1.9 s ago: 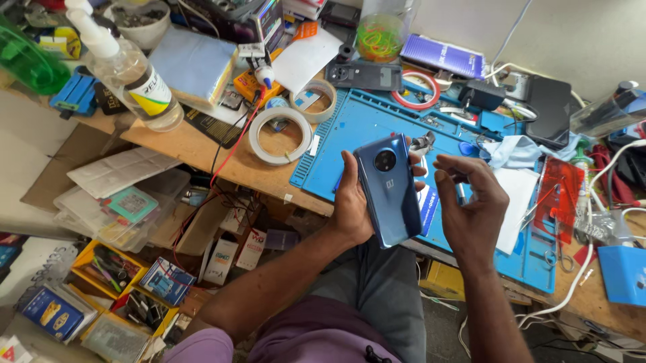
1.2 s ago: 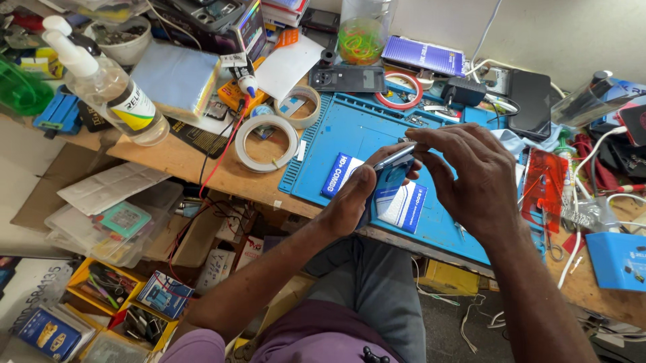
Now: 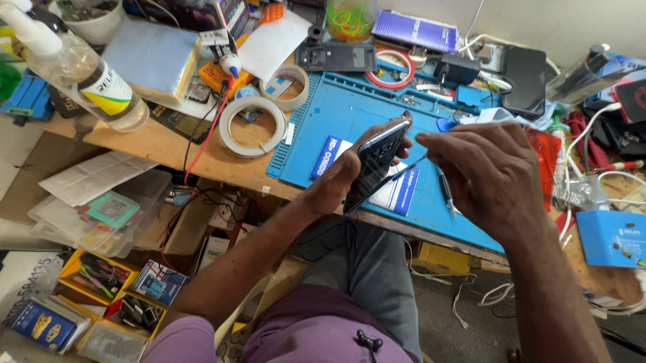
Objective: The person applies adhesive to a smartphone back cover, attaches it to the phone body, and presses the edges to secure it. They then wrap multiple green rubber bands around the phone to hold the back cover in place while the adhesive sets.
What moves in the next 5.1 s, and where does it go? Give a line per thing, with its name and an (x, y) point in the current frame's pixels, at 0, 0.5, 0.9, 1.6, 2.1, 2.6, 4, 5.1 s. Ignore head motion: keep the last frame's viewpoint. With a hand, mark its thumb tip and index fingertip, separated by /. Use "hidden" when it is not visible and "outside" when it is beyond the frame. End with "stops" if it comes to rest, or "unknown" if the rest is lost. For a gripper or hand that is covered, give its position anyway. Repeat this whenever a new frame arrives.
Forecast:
blue smartphone back cover: (389, 182) (405, 193) (441, 222) (453, 235) (442, 218) (423, 208) (409, 224) (376, 241)
smartphone body: (373, 161) (383, 181) (410, 207) (422, 222) (413, 206) (393, 180) (334, 147) (334, 147)
left hand: (347, 158)/(401, 124) (381, 241)/(412, 154) (403, 265)/(440, 176) (392, 263)/(448, 188) (392, 248)/(438, 175) (390, 240)/(420, 150) (316, 168)/(341, 158) (361, 217)/(400, 225)
right hand: (424, 155)/(421, 136) (447, 176)/(440, 165) (477, 211)/(477, 200) (471, 231)/(473, 205) (462, 211)/(455, 188) (444, 214)/(436, 198) (464, 185)/(448, 180) (397, 193)/(401, 187)

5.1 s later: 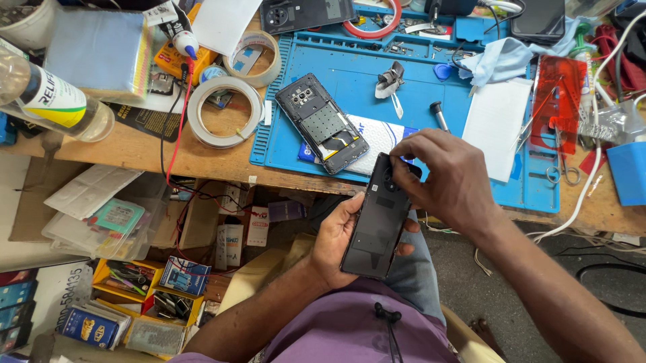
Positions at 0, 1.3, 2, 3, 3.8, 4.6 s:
blue smartphone back cover: (378, 217) (369, 209) (355, 192) (344, 187) (354, 197) (322, 175)
thin red adhesive liner strip: hidden (379, 164) (357, 203) (357, 202) (348, 170) (332, 231)
left hand: (359, 193)/(402, 195) (346, 187)/(390, 185) (326, 174)/(375, 162) (314, 172)/(364, 160) (327, 176)/(375, 167) (289, 163)/(333, 139)
right hand: (395, 161)/(398, 154) (401, 179)/(402, 169) (389, 226)/(394, 216) (386, 214)/(400, 208) (382, 151)/(382, 144) (371, 275)/(363, 262)

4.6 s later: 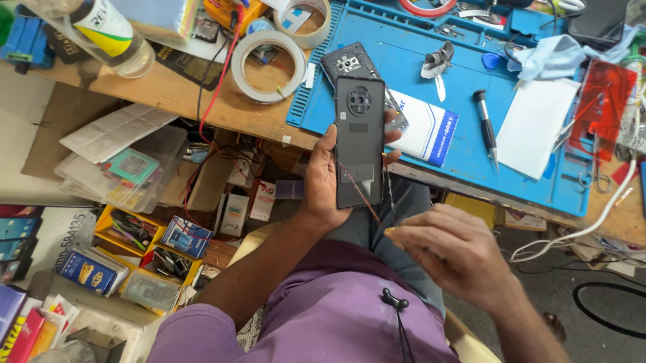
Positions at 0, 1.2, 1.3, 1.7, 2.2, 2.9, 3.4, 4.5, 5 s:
blue smartphone back cover: (359, 143) (277, 81) (273, 81) (311, 106) (405, 196) (485, 83) (414, 126) (403, 126) (404, 127)
smartphone body: (357, 71) (357, 71) (357, 71) (357, 71) (357, 71) (357, 71) (361, 131) (393, 127) (394, 127)
thin red adhesive liner strip: (363, 199) (424, 262) hidden hidden hidden hidden hidden hidden hidden
left hand: (329, 126)/(375, 109) (241, 73)/(270, 37) (234, 74)/(264, 38) (270, 94)/(321, 50) (371, 170)/(415, 142) (347, 57)/(339, 27) (366, 154)/(359, 77) (315, 110)/(329, 73) (316, 114)/(329, 80)
right hand: (396, 247)/(391, 232) (461, 275)/(463, 257) (475, 269)/(476, 249) (528, 254)/(516, 228) (453, 220)/(407, 198) (460, 148)/(492, 98) (412, 169)/(436, 127) (413, 165)/(420, 119) (412, 169)/(421, 124)

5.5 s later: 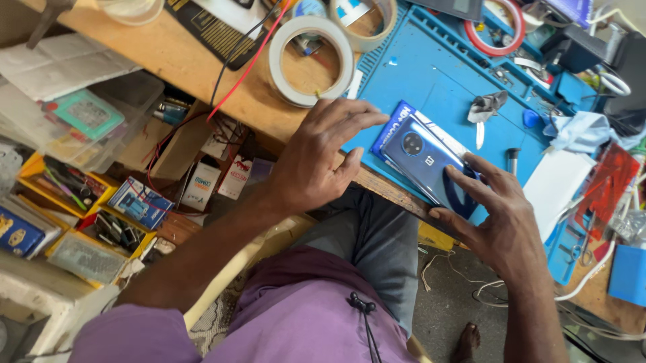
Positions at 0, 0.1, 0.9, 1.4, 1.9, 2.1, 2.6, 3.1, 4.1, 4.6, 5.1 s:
blue smartphone back cover: (433, 164) (433, 167) (428, 217) (434, 229) (432, 197) (430, 181) (424, 152) (426, 154) (416, 165) (417, 154) (430, 184)
smartphone body: (430, 168) (429, 169) (420, 210) (421, 220) (417, 190) (415, 172) (408, 144) (410, 146) (400, 157) (404, 147) (415, 177)
small crumpled grey wiping cloth: (487, 106) (487, 106) (487, 106) (487, 106) (487, 106) (487, 106) (481, 164) (488, 161) (488, 161) (498, 179) (500, 155)
left hand: (356, 149)/(379, 115) (360, 167)/(379, 125) (422, 204)/(437, 191) (437, 190)/(446, 180) (428, 192)/(434, 183) (418, 177)/(424, 164) (428, 150)/(425, 130) (431, 153)/(426, 130) (411, 132)/(422, 123) (426, 141)/(412, 91) (442, 174)/(440, 134)
right hand: (434, 216)/(447, 168) (438, 216)/(447, 170) (468, 192)/(465, 176) (463, 213)/(464, 214) (461, 191)/(455, 193) (481, 125)/(492, 108) (482, 174)/(484, 155) (454, 171)/(448, 174) (443, 182)/(442, 171) (484, 183)/(484, 169) (472, 154)/(470, 167)

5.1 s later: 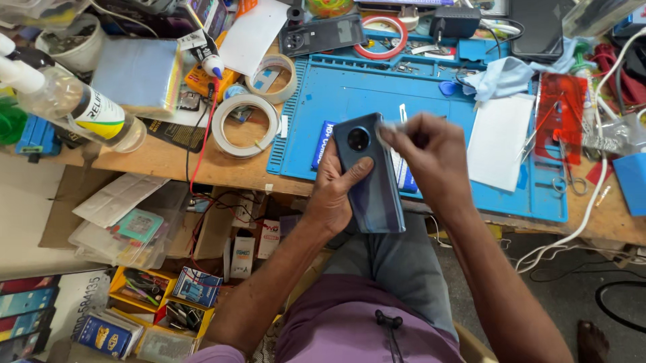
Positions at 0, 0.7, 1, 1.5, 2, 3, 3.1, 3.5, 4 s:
blue smartphone back cover: (369, 174) (363, 173) (379, 192) (371, 188) (362, 182) (352, 143) (353, 141) (357, 142) (435, 136)
smartphone body: (369, 174) (363, 173) (379, 192) (371, 188) (362, 182) (352, 143) (353, 141) (357, 142) (435, 136)
small crumpled grey wiping cloth: (390, 129) (423, 191) (402, 140) (400, 140) (398, 182) (367, 204) (357, 211) (384, 131) (384, 131)
left hand: (370, 162)/(361, 133) (366, 159)/(353, 125) (383, 179)/(374, 140) (377, 178)/(368, 136) (368, 166)/(354, 128) (341, 133)/(346, 102) (335, 130)/(348, 104) (317, 124)/(356, 100) (387, 161)/(384, 147)
right hand: (387, 137)/(395, 148) (425, 186)/(419, 179) (405, 144)/(411, 149) (399, 144)/(406, 155) (390, 177)/(396, 186) (374, 203)/(390, 204) (369, 210)/(383, 210) (444, 154)/(447, 120) (404, 171)/(413, 158)

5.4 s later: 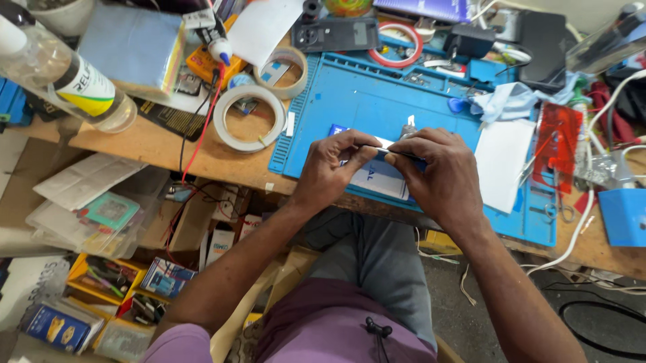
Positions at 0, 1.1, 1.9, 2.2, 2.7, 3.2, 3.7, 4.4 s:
blue smartphone back cover: (389, 154) (359, 144) (367, 160) (363, 161) (367, 164) (373, 174) (388, 186) (408, 175)
smartphone body: (389, 154) (359, 144) (367, 160) (363, 161) (367, 164) (373, 174) (388, 186) (408, 175)
small crumpled grey wiping cloth: (409, 129) (402, 178) (412, 121) (402, 165) (438, 118) (425, 134) (418, 130) (409, 122)
left hand: (374, 153)/(377, 143) (365, 137)/(354, 111) (376, 149)/(365, 119) (373, 153)/(366, 123) (376, 155)/(369, 118) (384, 166)/(377, 126) (400, 189)/(393, 146) (416, 184)/(407, 149)
right hand: (389, 158)/(394, 147) (392, 185)/(393, 176) (392, 119)/(397, 125) (390, 159)/(396, 166) (423, 111)/(425, 103) (410, 116)/(407, 118) (402, 135)/(401, 128) (435, 156)/(438, 138)

